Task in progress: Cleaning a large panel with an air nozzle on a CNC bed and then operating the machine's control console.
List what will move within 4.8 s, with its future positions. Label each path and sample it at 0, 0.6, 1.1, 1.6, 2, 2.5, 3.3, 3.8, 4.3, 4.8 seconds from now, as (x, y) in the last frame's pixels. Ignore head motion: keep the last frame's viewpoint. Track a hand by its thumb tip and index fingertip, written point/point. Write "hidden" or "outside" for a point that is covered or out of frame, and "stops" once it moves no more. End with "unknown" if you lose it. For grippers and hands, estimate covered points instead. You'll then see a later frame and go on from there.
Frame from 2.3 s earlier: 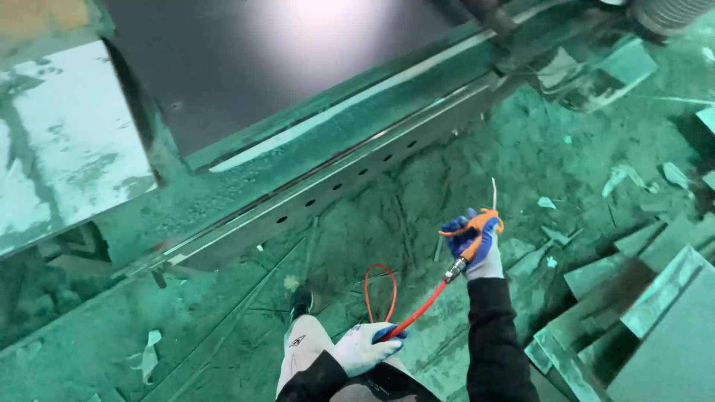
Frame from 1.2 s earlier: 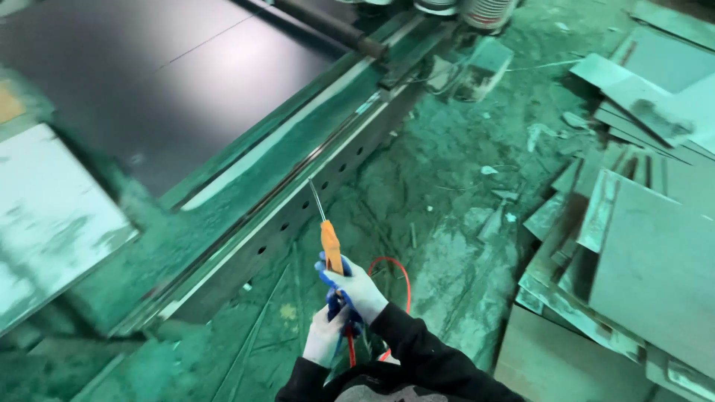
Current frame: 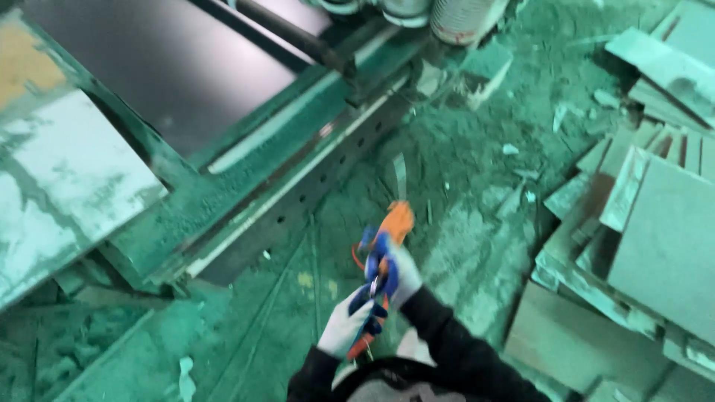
orange air blow gun: (394, 226) (461, 219) (528, 238) (482, 262) (374, 294) (357, 289) (400, 292) (396, 304) (361, 332) (368, 315)
red air hose with metal coupler: (362, 344) (470, 352) (509, 365) (451, 381) outside outside outside outside outside outside
small metal plug fitting: hidden hidden hidden hidden hidden hidden (353, 362) (343, 357) (315, 386) (293, 382)
left hand: (375, 301)/(379, 285) (446, 278)/(446, 270) (507, 294)/(493, 281) (448, 324)/(436, 302) (364, 372)/(351, 340) (329, 374)/(320, 344) (359, 394)/(340, 364) (341, 385)/(332, 356) (325, 397)/(313, 395) (272, 392)/outside
right hand: (386, 234)/(365, 248) (451, 246)/(454, 236) (513, 239)/(516, 243) (467, 259)/(475, 256) (353, 302)/(360, 276) (338, 303)/(349, 275) (415, 284)/(386, 253) (400, 299)/(373, 272) (358, 323)/(334, 299) (374, 315)/(351, 287)

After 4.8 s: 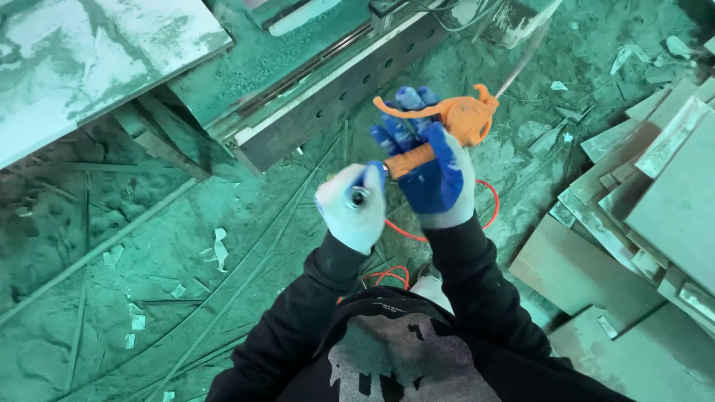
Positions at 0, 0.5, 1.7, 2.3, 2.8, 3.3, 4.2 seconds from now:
orange air blow gun: (456, 125) (464, 129) (458, 152) (451, 159) stops
red air hose with metal coupler: (404, 233) (395, 252) (393, 261) (387, 277) (386, 259) (389, 261) (391, 273)
small metal plug fitting: (382, 170) (396, 166) (388, 172) (380, 179) (382, 182) stops
left hand: (368, 167)/(374, 182) (398, 172)/(390, 154) (380, 172)/(378, 182) (371, 178)/(373, 184) (380, 187)/(384, 171) (369, 189)/(369, 200) (378, 186)/(374, 194)
right hand: (466, 119)/(441, 102) (467, 105)/(435, 112) (437, 135)/(414, 149) (426, 145)/(408, 161) (428, 146)/(411, 159) (425, 147)/(407, 164) (419, 156)/(413, 155)

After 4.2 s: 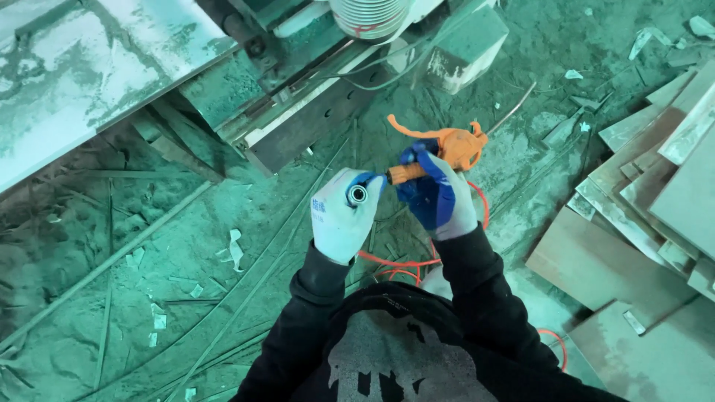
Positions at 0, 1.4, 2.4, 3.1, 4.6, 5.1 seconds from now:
orange air blow gun: (451, 151) (599, 131) (474, 176) (500, 200) (457, 197) (442, 206)
red air hose with metal coupler: (397, 264) (647, 236) (462, 332) (401, 336) (381, 301) (391, 312)
small metal plug fitting: (384, 178) (658, 203) (483, 272) (381, 263) (380, 247) (380, 239)
left hand: (381, 178)/(378, 186) (661, 212)/(650, 192) (476, 278)/(482, 259) (376, 268)/(394, 252) (379, 252)/(375, 240) (384, 246)/(377, 227)
right hand: (423, 147)/(417, 147) (615, 141)/(589, 140) (491, 181)/(470, 186) (489, 211)/(470, 197) (432, 200)/(430, 199) (450, 200)/(419, 205)

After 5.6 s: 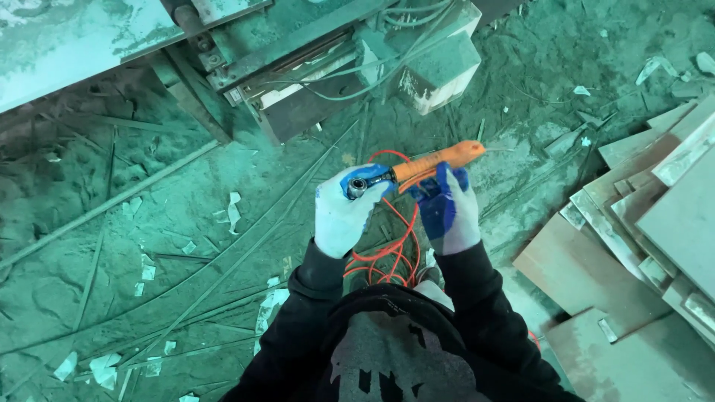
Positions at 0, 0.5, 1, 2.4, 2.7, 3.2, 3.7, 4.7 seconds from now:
orange air blow gun: (445, 160) (451, 164) (449, 177) (438, 200) (435, 181) (438, 186) (446, 182) (438, 171)
red air hose with metal coupler: (397, 243) (392, 244) (380, 264) (371, 246) (378, 257) (379, 250) (393, 254) (397, 265)
left hand: (384, 183)/(378, 165) (381, 191)/(377, 173) (373, 187)/(372, 173) (372, 180)/(376, 167) (369, 176)/(371, 169) (372, 180)/(373, 168) (384, 197)/(383, 185) (415, 227)/(410, 230)
right hand: (444, 160)/(450, 170) (467, 157)/(463, 153) (464, 199)/(478, 153) (444, 204)/(447, 199) (449, 192)/(464, 154) (476, 164)/(430, 170) (479, 161)/(435, 165) (447, 151)/(422, 142)

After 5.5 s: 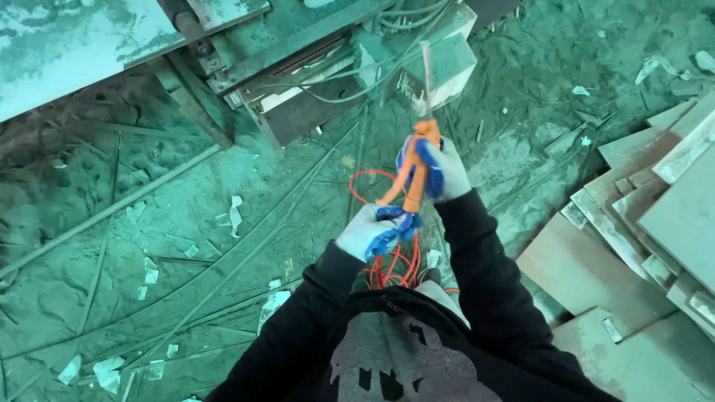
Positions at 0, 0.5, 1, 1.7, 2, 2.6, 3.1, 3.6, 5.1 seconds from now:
orange air blow gun: (420, 154) (422, 148) (415, 138) (402, 142) (409, 151) (505, 122) (465, 137) (523, 64) (500, 32)
red air hose with metal coupler: (394, 259) (393, 251) (394, 251) (389, 249) (394, 253) (390, 240) (396, 221) (394, 211) (398, 212)
small metal plug fitting: hidden hidden hidden hidden hidden (447, 169) (417, 187) (431, 122) (426, 113)
left hand: (410, 212)/(403, 227) (406, 213)/(407, 210) (415, 200)/(416, 201) (399, 202)/(401, 194) (398, 214)/(400, 208) (399, 195)/(390, 168) (361, 182)/(353, 172) (400, 140)/(385, 117) (396, 151)/(398, 128)
right hand: (417, 135)/(411, 136) (408, 143)/(416, 145) (399, 132)/(404, 125) (384, 142)/(386, 127) (396, 149)/(399, 135) (507, 99)/(498, 88) (482, 116)/(468, 121) (585, 37)/(540, 0) (508, 6)/outside

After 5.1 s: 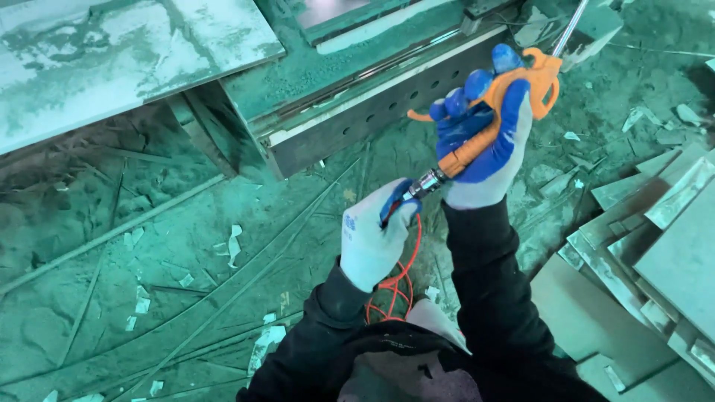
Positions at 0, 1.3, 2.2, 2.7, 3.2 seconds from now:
orange air blow gun: (508, 106) (361, 45) outside outside outside
red air hose with metal coupler: (408, 262) (397, 140) hidden hidden (434, 41)
left hand: (407, 203)/(410, 181) (353, 174)/(358, 179) unknown
right hand: (516, 87)/(496, 56) (357, 37)/(351, 57) outside outside outside

